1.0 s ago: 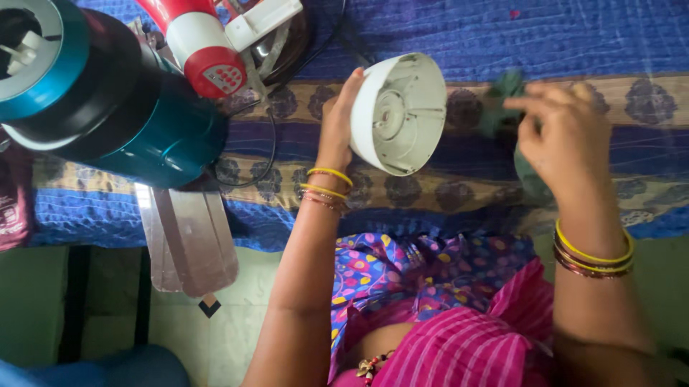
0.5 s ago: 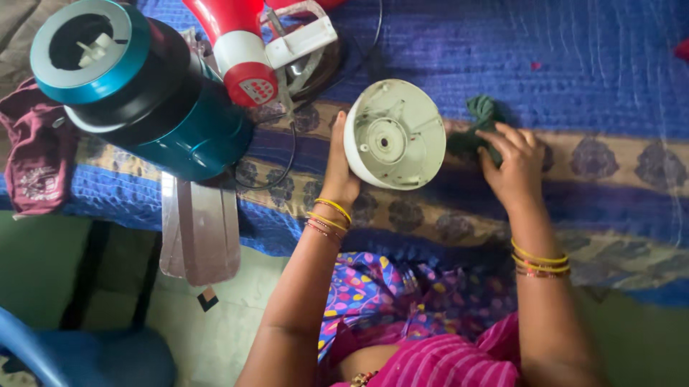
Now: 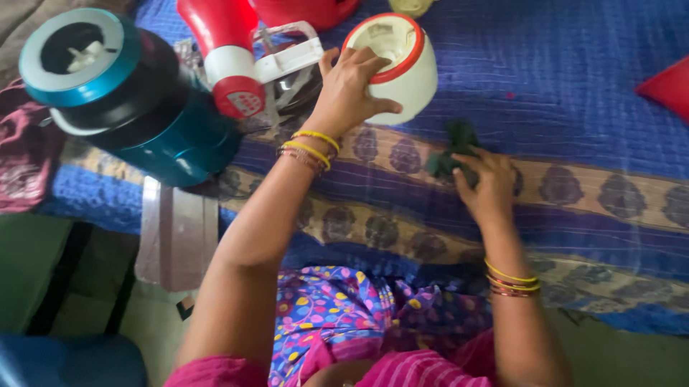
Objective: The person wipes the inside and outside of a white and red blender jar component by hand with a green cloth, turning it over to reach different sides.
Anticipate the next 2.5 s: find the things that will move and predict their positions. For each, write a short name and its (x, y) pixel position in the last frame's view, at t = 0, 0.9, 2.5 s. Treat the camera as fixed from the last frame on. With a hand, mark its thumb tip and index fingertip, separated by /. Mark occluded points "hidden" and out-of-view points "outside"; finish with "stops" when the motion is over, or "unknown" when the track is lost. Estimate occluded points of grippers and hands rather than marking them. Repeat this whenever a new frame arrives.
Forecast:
green cloth: (454, 154) (454, 156) (475, 162)
red and white megaphone: (670, 88) (670, 88) (660, 78)
left hand: (399, 110)/(383, 63) (428, 125)/(436, 85) (458, 156)/(454, 148)
right hand: (456, 172)/(457, 157) (454, 172)/(456, 159) (632, 92)/(672, 43)

